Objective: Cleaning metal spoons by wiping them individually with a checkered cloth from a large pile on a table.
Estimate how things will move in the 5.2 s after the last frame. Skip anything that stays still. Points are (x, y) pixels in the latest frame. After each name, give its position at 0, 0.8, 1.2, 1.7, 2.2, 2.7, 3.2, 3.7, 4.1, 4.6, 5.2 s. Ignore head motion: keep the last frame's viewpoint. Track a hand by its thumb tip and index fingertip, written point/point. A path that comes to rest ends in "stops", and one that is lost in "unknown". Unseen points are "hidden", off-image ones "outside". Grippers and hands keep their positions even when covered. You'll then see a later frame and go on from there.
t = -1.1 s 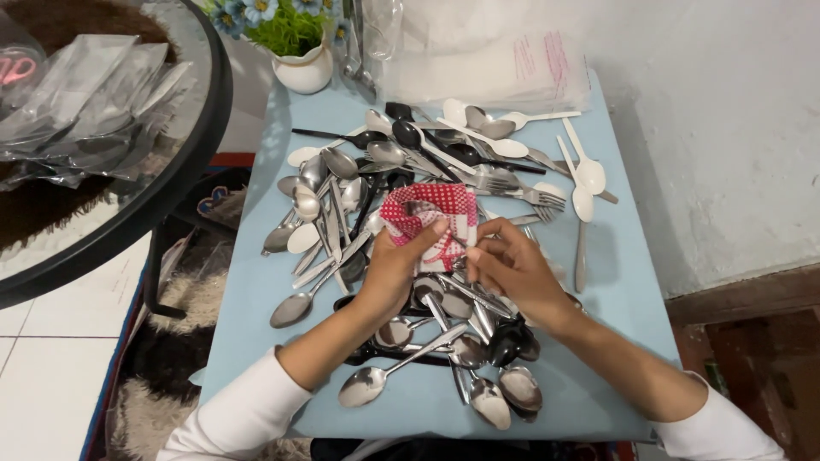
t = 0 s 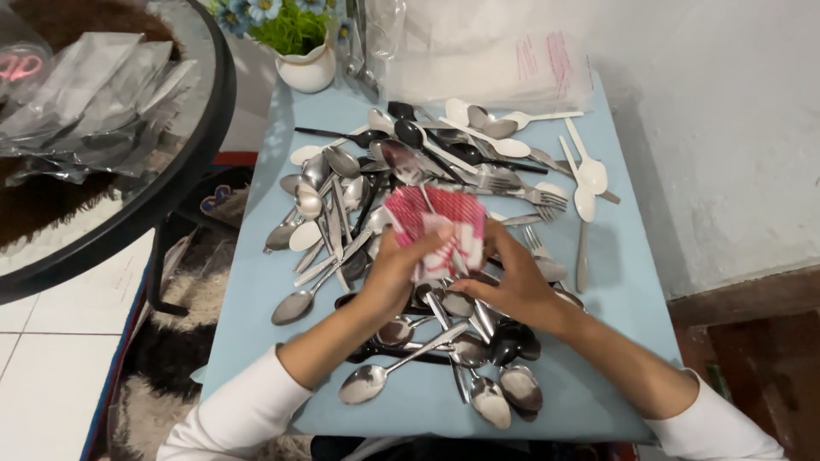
red and white checkered cloth: (434, 228) (465, 267) (448, 232) (425, 222) (437, 215) (420, 211) (420, 207) (421, 208) (430, 216) (423, 213) (428, 210)
metal spoon: (432, 214) (479, 232) (578, 178) (458, 245) (473, 237) (456, 242) (457, 238) (457, 240) (462, 242) stops
left hand: (459, 228)/(454, 224) (479, 292)/(475, 270) (467, 247)/(460, 227) (459, 238)/(439, 209) (444, 255)/(435, 222) (444, 227)/(430, 206) (441, 228)/(429, 205) (450, 225)/(434, 198) (463, 235)/(445, 202) (455, 228)/(437, 202) (444, 229)/(438, 209)
right hand: (450, 286)/(464, 235) (476, 248)/(471, 233) (563, 199)/(551, 189) (470, 252)/(453, 253) (478, 241)/(463, 241) (471, 251)/(456, 249) (476, 246)/(460, 249) (475, 247)/(462, 253) (475, 248)/(460, 253) (475, 244)/(458, 245) (475, 243)/(462, 245)

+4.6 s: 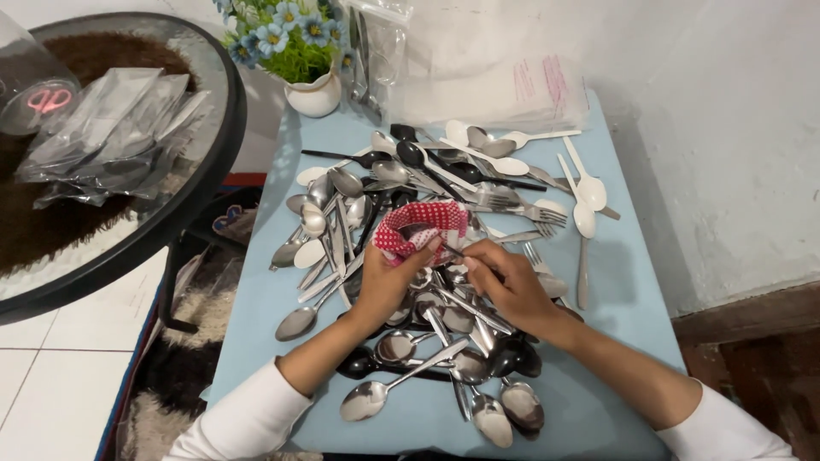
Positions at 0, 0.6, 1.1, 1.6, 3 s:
metal spoon: (457, 252) (462, 253) (458, 255) (458, 258) (481, 258)
left hand: (451, 245)/(434, 220) (442, 246)/(436, 227) (444, 244)/(430, 225) (442, 245)/(428, 228) (446, 257)/(434, 239)
right hand: (473, 260)/(457, 261) (473, 259)/(460, 262) (469, 262)/(459, 263) (470, 266)/(458, 266) (497, 255)/(487, 260)

